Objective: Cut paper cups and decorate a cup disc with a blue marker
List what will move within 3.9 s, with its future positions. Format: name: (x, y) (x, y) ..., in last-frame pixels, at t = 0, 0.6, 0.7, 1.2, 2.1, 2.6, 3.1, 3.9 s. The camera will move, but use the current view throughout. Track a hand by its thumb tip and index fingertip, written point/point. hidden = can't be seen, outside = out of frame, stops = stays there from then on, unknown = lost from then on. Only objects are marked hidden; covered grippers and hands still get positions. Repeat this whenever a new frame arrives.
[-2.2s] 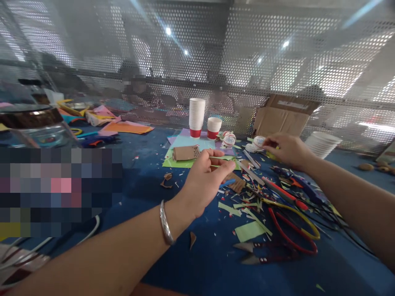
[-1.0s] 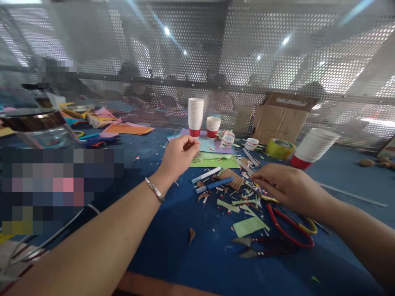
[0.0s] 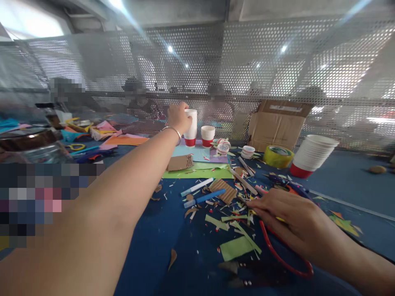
red and white paper cup: hidden hidden hidden (192, 107) (227, 227) (220, 207) (218, 201) (200, 168)
red and white paper cup: hidden hidden hidden (192, 101) (225, 206) (232, 211) (238, 204) (225, 223)
left hand: (189, 118)/(189, 110) (189, 116)/(191, 113) (189, 115)/(191, 113) (190, 103)/(192, 101) (232, 200)/(216, 189) (238, 237)/(235, 184) (230, 217)/(226, 189) (200, 173)/(195, 160)
right hand: (261, 211)/(248, 207) (262, 210)/(252, 211) (262, 211)/(251, 210) (261, 212)/(249, 211) (252, 215)/(245, 191) (243, 225)/(241, 221) (251, 218)/(252, 232) (242, 206)/(262, 236)

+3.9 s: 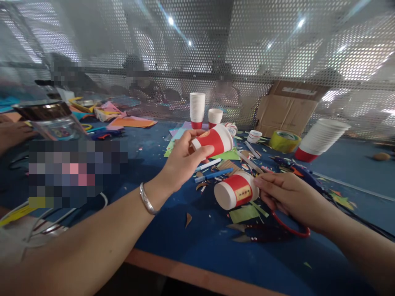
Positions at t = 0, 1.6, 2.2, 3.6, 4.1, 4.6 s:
red and white paper cup: (213, 143) (232, 150) (245, 157) (212, 132) (207, 137) (210, 127)
red and white paper cup: (236, 191) (246, 234) (242, 190) (224, 180) stops
scissors with red and yellow handles: (285, 219) (285, 219) (285, 219) (281, 207) (287, 191) (295, 171)
left hand: (214, 147)/(207, 136) (235, 160)/(224, 139) (246, 185)/(229, 142) (212, 136)/(202, 131) (204, 136)/(201, 140) (208, 136)/(203, 136)
right hand: (251, 179)/(267, 204) (251, 203)/(256, 217) (257, 174)/(258, 188) (278, 201)/(280, 205) unknown

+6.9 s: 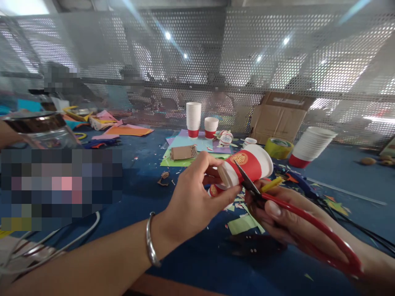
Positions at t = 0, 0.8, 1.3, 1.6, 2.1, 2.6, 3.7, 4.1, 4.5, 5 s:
red and white paper cup: (247, 166) (245, 161) (247, 161) (251, 160) (249, 160) (249, 166) (251, 161) (252, 165) (263, 159) (268, 155)
scissors with red and yellow handles: (281, 207) (273, 209) (275, 212) (280, 215) (272, 214) (271, 216) (273, 216) (273, 214) (284, 208) (291, 205)
left hand: (238, 185)/(222, 164) (237, 186)/(230, 166) (233, 184)/(230, 166) (239, 183)/(226, 156) (232, 169)/(221, 164) (240, 179)/(225, 171) (241, 182)/(229, 167) (242, 181)/(230, 166) (257, 174)/(245, 160) (260, 177)/(243, 141)
right hand: (264, 202)/(251, 208) (246, 204)/(251, 217) (242, 211)/(254, 231) (240, 214)/(252, 221) (241, 219)/(247, 219) (240, 214)/(247, 219) (241, 211)/(250, 220) (239, 210)/(260, 233) (252, 196)/(278, 238) (255, 193)/(290, 239)

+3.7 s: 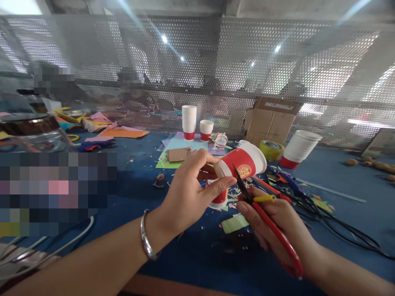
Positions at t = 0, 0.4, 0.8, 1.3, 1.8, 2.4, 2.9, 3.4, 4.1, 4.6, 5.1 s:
red and white paper cup: (242, 163) (243, 166) (253, 161) (257, 157) (258, 153) (251, 157) (249, 158) (249, 158) (245, 162) (247, 164) (248, 161)
red and white paper cup: (218, 197) (218, 197) (218, 197) (218, 197) (218, 189) (179, 165) (175, 166) stops
scissors with red and yellow handles: (263, 214) (263, 212) (272, 206) (277, 203) (274, 188) (265, 190) (264, 189) (264, 191) (259, 200) (261, 204) (263, 205)
left hand: (233, 183)/(222, 169) (234, 181)/(222, 168) (247, 175)/(237, 162) (250, 178)/(235, 145) (221, 195)/(230, 181) (185, 163)/(185, 153) (204, 150)/(201, 142) (229, 159)/(221, 152) (234, 161)/(229, 163) (239, 171)/(232, 165) (239, 170)/(230, 161)
right hand: (233, 210)/(242, 219) (231, 209)/(251, 231) (243, 196)/(267, 234) (245, 192)/(277, 234) (253, 183)/(273, 217) (244, 185)/(271, 222) (243, 182)/(267, 215) (242, 185)/(263, 214) (235, 198)/(251, 213) (236, 198)/(250, 216) (235, 200)/(254, 219)

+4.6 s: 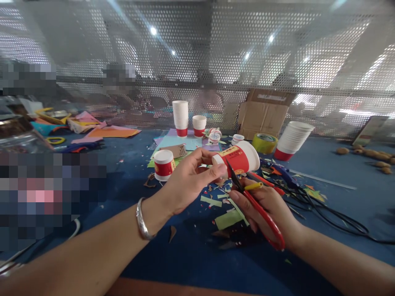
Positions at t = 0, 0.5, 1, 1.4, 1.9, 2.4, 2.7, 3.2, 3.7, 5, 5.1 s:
red and white paper cup: (237, 160) (238, 156) (238, 156) (240, 158) (240, 156) (238, 157) (239, 157) (234, 155) (236, 160) (235, 152) (235, 151)
left hand: (228, 167)/(222, 161) (228, 166)/(220, 157) (231, 172)/(222, 157) (232, 176)/(225, 159) (228, 165)/(220, 149) (226, 164)/(220, 161) (228, 163)/(220, 160) (227, 168)/(218, 157) (230, 170)/(221, 163) (224, 160)/(215, 156) (225, 162)/(216, 156)
right hand: (227, 195)/(242, 212) (226, 197)/(246, 215) (227, 196)/(260, 229) (230, 192)/(262, 236) (229, 194)/(255, 223) (227, 196)/(260, 230) (226, 196)/(248, 218) (226, 197)/(242, 212) (229, 189)/(254, 224) (228, 195)/(243, 212) (228, 196)/(243, 213)

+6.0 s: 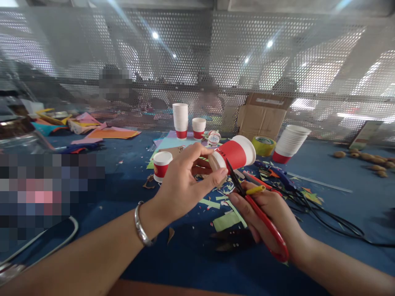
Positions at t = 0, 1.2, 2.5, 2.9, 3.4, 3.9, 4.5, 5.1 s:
red and white paper cup: (233, 155) (236, 160) (234, 163) (233, 161) (231, 161) (230, 161) (228, 163) (240, 160)
scissors with red and yellow handles: (254, 203) (256, 204) (254, 201) (254, 199) (251, 198) (254, 197) (250, 197) (258, 183)
left hand: (227, 174)/(221, 160) (228, 181)/(225, 162) (225, 182)/(228, 167) (224, 183)/(228, 168) (224, 181)/(227, 168) (222, 180)/(227, 168) (221, 183)/(228, 172) (210, 161)/(215, 152)
right hand: (225, 196)/(240, 213) (227, 192)/(250, 222) (227, 191)/(249, 221) (224, 193)/(248, 218) (224, 192)/(248, 217) (225, 191)/(250, 211) (224, 196)/(243, 207) (236, 174)/(254, 201)

